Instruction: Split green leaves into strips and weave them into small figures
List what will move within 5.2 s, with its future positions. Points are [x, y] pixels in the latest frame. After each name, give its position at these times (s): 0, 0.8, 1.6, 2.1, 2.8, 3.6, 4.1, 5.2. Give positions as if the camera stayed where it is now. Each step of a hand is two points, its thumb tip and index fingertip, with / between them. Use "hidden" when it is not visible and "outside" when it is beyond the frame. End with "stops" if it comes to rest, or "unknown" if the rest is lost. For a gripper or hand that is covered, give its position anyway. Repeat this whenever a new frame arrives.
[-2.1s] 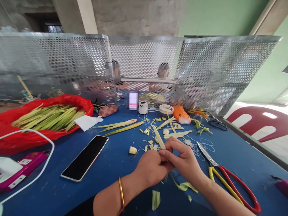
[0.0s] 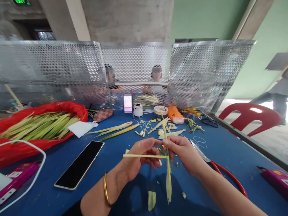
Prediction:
green leaf strip weaving: [167, 153] [155, 146] [155, 149] [158, 150] [155, 149] [160, 159] [145, 149] [155, 149]
left hand: [156, 139]/[161, 144] [158, 142]/[156, 136] [158, 144]/[161, 145] [162, 149]/[164, 148] [159, 146]/[159, 148] [168, 164]/[166, 174] [148, 140]/[151, 143] [156, 143]/[156, 146]
right hand: [162, 139]/[168, 152] [157, 144]/[160, 153] [158, 146]/[155, 142] [157, 149]/[162, 160] [160, 145]/[158, 148] [156, 150]/[158, 156] [150, 171]/[148, 172] [161, 141]/[162, 146]

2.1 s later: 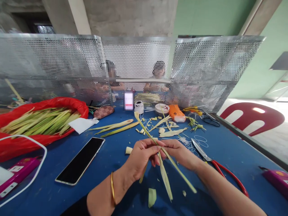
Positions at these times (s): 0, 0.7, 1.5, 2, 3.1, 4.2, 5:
green leaf strip weaving: [159, 148] [156, 147] [161, 157] [145, 147] [155, 147] [156, 148] [160, 147]
left hand: [163, 147]/[165, 146] [160, 144]/[160, 146] [169, 162]/[167, 172] [149, 137]/[152, 141] [157, 141]/[157, 144] [161, 146]/[160, 149] [168, 154]/[165, 152]
right hand: [158, 147]/[162, 158] [161, 143]/[159, 146] [157, 148]/[159, 154] [150, 168]/[149, 169] [162, 139]/[163, 144] [161, 146]/[155, 147] [159, 141]/[162, 150]

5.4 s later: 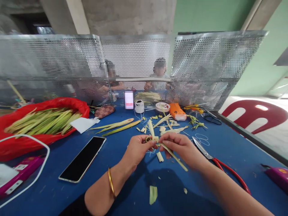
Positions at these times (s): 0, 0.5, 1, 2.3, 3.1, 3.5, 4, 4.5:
green leaf strip weaving: [156, 142] [156, 143] [156, 143] [162, 158] [161, 158] [160, 151] [151, 140] [153, 138]
left hand: [160, 141]/[158, 143] [160, 147]/[160, 150] [158, 149]/[160, 152] [163, 165]/[163, 168] [169, 150]/[171, 161] [164, 145]/[168, 153] [156, 136]/[159, 138] [160, 139]/[161, 137]
right hand: [162, 141]/[160, 143] [171, 133]/[166, 133] [161, 145]/[162, 150] [164, 135]/[165, 140] [163, 137]/[163, 139] [161, 136]/[161, 146] [174, 129]/[173, 134] [153, 149]/[155, 158]

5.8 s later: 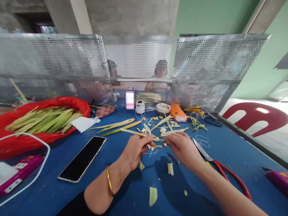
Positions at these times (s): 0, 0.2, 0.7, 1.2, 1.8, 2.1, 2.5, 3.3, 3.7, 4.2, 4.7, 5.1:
green leaf strip weaving: [151, 140] [153, 139] [161, 148] [164, 156] [167, 161] [163, 153] [157, 141] [155, 139] [155, 142] [155, 141] [161, 150] [162, 153]
left hand: [155, 136]/[156, 139] [156, 135]/[159, 138] [164, 144]/[166, 154] [169, 155]/[172, 164] [174, 167]/[173, 181] [167, 147]/[171, 153] [162, 141]/[164, 138] [159, 140]/[160, 136] [159, 139]/[160, 139] [156, 135]/[159, 138] [165, 149]/[167, 151] [166, 150]/[167, 159]
right hand: [168, 139]/[165, 145] [165, 139]/[161, 140] [162, 140]/[165, 147] [163, 141]/[162, 144] [161, 146]/[165, 150] [168, 134]/[167, 134] [151, 151]/[150, 153] [164, 144]/[163, 144] [161, 145]/[160, 153] [159, 146]/[161, 156] [161, 140]/[166, 148] [166, 136]/[169, 144]

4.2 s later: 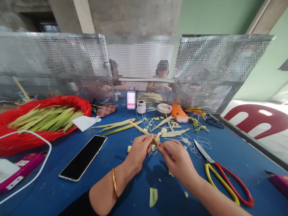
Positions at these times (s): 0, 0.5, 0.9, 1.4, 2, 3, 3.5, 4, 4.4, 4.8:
green leaf strip weaving: [156, 141] [162, 150] [163, 154] [165, 159] [156, 138] [155, 138] [156, 141] [162, 149] [162, 150] [163, 155]
left hand: [157, 135]/[160, 138] [166, 150]/[168, 152] [167, 150]/[168, 159] [169, 160]/[167, 172] [161, 138]/[162, 138] [160, 138]/[158, 136] [159, 140]/[158, 138] [165, 149]/[164, 149] [165, 151]/[165, 151] [167, 157]/[165, 168]
right hand: [160, 146]/[162, 156] [162, 140]/[167, 149] [168, 136]/[170, 145] [162, 142]/[166, 147] [160, 143]/[159, 145] [163, 146]/[163, 143] [160, 147]/[159, 156] [163, 140]/[165, 147] [166, 136]/[167, 143] [160, 146]/[162, 151]

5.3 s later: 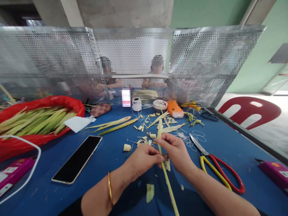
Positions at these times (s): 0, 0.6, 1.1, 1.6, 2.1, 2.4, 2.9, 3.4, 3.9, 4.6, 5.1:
green leaf strip weaving: [161, 156] [156, 149] [152, 140] [152, 139] [146, 132] [147, 135] [153, 141] [157, 144] [155, 142] [163, 137] [162, 139]
left hand: [166, 155]/[164, 167] [162, 150]/[158, 155] [152, 136]/[153, 140] [153, 137]/[154, 139] [146, 131]/[150, 130] [150, 134]/[150, 132] [157, 140]/[158, 139] [158, 139]/[163, 144] [158, 144]/[160, 139] [158, 147]/[160, 136] [140, 130]/[143, 129]
right hand: [157, 139]/[159, 144] [158, 138]/[157, 140] [159, 139]/[158, 143] [157, 140]/[156, 148] [155, 143]/[152, 143] [146, 155]/[149, 166] [162, 138]/[159, 138] [161, 133]/[164, 141] [154, 138]/[155, 144] [163, 131]/[163, 137] [161, 133]/[163, 139]

